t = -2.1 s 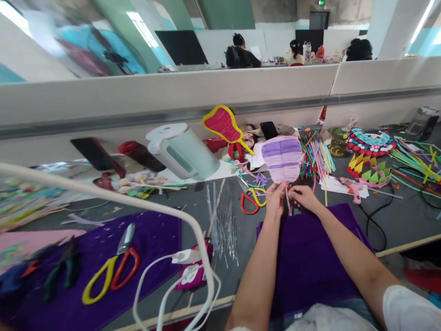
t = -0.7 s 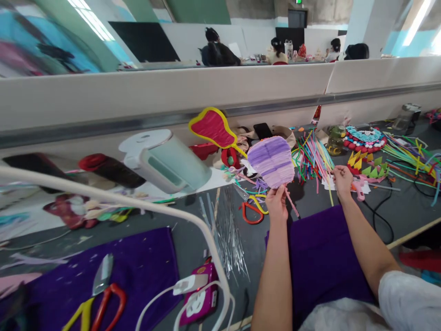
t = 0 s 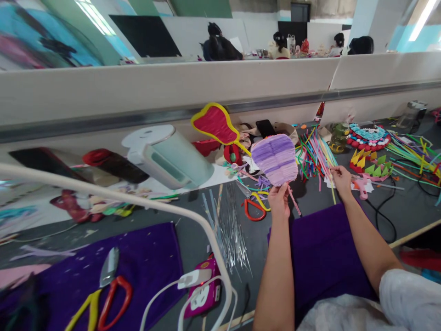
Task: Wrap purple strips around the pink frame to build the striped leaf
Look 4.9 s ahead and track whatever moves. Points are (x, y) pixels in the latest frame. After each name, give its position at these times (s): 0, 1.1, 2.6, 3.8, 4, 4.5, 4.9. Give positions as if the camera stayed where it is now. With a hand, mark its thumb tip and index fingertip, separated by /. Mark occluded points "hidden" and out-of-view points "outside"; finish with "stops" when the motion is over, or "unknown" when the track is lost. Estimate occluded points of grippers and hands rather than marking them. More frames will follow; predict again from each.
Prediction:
purple and pink striped leaf with pink stem: (275, 162) (276, 163) (283, 163) (288, 160) (293, 160) (291, 161) (274, 160)
pink pipe cleaner: hidden hidden hidden hidden (317, 185) (326, 176) (321, 140)
left hand: (288, 184)/(284, 183) (288, 184)/(286, 183) (292, 184)/(291, 182) (296, 182)/(292, 180) (298, 182)/(295, 180) (300, 183)/(297, 181) (289, 181)/(285, 181)

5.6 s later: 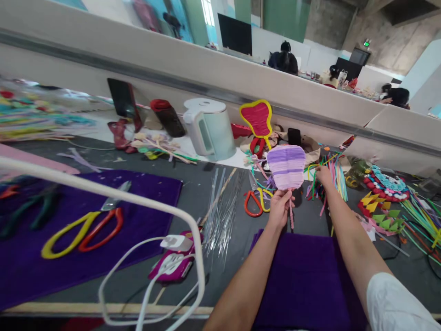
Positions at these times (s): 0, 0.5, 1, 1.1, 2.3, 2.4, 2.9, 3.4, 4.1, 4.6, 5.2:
purple and pink striped leaf with pink stem: (286, 168) (284, 167) (300, 169) (301, 169) (304, 171) (305, 172) (306, 171) (307, 169) (306, 167) (305, 168) (297, 165)
green pipe cleaner: (316, 167) (352, 172) (311, 195) (311, 196) (298, 193) (299, 193) (303, 195) (303, 195) (304, 194) (304, 193) (300, 191)
left hand: (293, 192)/(289, 193) (292, 191)/(288, 191) (301, 196)/(297, 191) (300, 196)/(295, 191) (300, 195)/(296, 195) (299, 195)/(296, 195) (300, 194)/(296, 193) (299, 194)/(294, 191) (302, 195)/(299, 194) (302, 196)/(299, 195) (298, 194)/(294, 193)
right hand: (317, 172)/(314, 170) (339, 171)/(334, 175) (305, 192)/(306, 191) (303, 194)/(304, 192) (301, 194)/(302, 190) (301, 195)/(303, 191) (301, 193)/(300, 196) stops

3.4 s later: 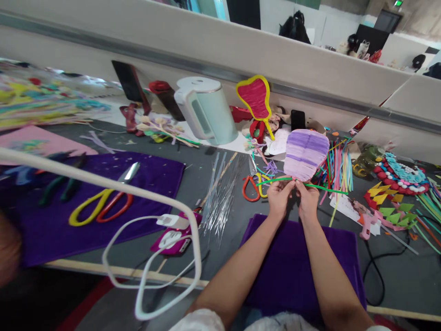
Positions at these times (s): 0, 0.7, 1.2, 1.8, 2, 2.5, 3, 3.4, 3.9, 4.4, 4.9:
purple and pink striped leaf with pink stem: (305, 155) (304, 153) (303, 154) (294, 150) (294, 151) (294, 153) (297, 155) (293, 152) (285, 150) (291, 151) (299, 153)
right hand: (297, 181)/(298, 183) (299, 181)/(299, 185) (299, 181)/(299, 185) (299, 181)/(298, 185) (302, 180)/(302, 185) (306, 178)/(307, 180) (307, 183)/(307, 179) (317, 178)/(314, 174) (328, 176)/(325, 175) (302, 180)/(303, 179) (302, 181)/(310, 180)

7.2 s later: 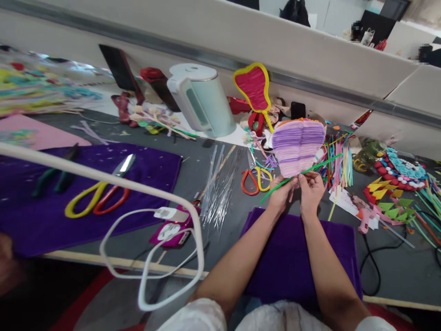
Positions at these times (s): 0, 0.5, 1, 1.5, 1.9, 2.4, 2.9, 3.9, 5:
purple and pink striped leaf with pink stem: (298, 149) (297, 149) (296, 149) (302, 156) (297, 166) (290, 167) stops
green pipe cleaner: (300, 174) (300, 175) (299, 176) (296, 178) (294, 179) (296, 181) (296, 184) (293, 175) (297, 181)
left hand: (299, 180)/(296, 176) (299, 180)/(297, 176) (300, 181)/(297, 178) (298, 177)/(296, 181) (293, 178)/(293, 182) (295, 181)/(294, 185) stops
right hand: (302, 175)/(306, 175) (303, 174)/(306, 177) (302, 175)/(302, 178) (301, 176)/(303, 181) (297, 178)/(299, 182) (300, 181)/(302, 175) (303, 178)/(303, 178) (299, 178)/(297, 174) (311, 177)/(310, 181)

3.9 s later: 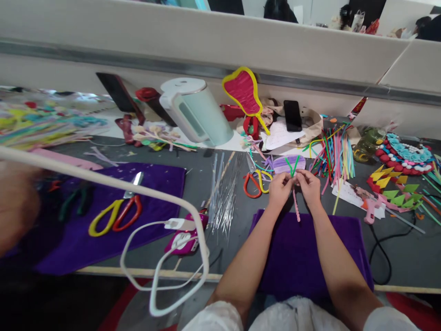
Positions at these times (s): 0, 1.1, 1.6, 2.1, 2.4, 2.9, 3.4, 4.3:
purple and pink striped leaf with pink stem: (289, 167) (292, 168) (289, 168) (288, 155) (294, 150) (322, 152) (319, 149) (322, 157)
right hand: (298, 175)/(296, 171) (311, 173)/(311, 177) (307, 173)/(307, 177) (308, 171)/(308, 175) (302, 174)/(306, 175) (311, 175)/(317, 172) (304, 178)/(306, 173) (303, 178)/(300, 172)

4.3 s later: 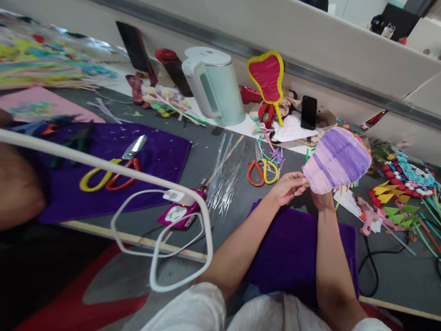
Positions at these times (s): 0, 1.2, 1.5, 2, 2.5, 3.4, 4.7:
purple and pink striped leaf with pink stem: (336, 161) (330, 161) (324, 152) (311, 147) (304, 143) (325, 157) (304, 148)
left hand: (309, 182)/(304, 181) (307, 180)/(301, 175) (305, 174)/(297, 172) (299, 170)/(293, 170) (292, 166)/(288, 168) (304, 178)/(307, 176) (295, 169)/(291, 171)
right hand: (311, 178)/(309, 172) (315, 175)/(320, 170) (314, 175)/(321, 172) (306, 172)/(307, 173) (304, 172)/(302, 174) stops

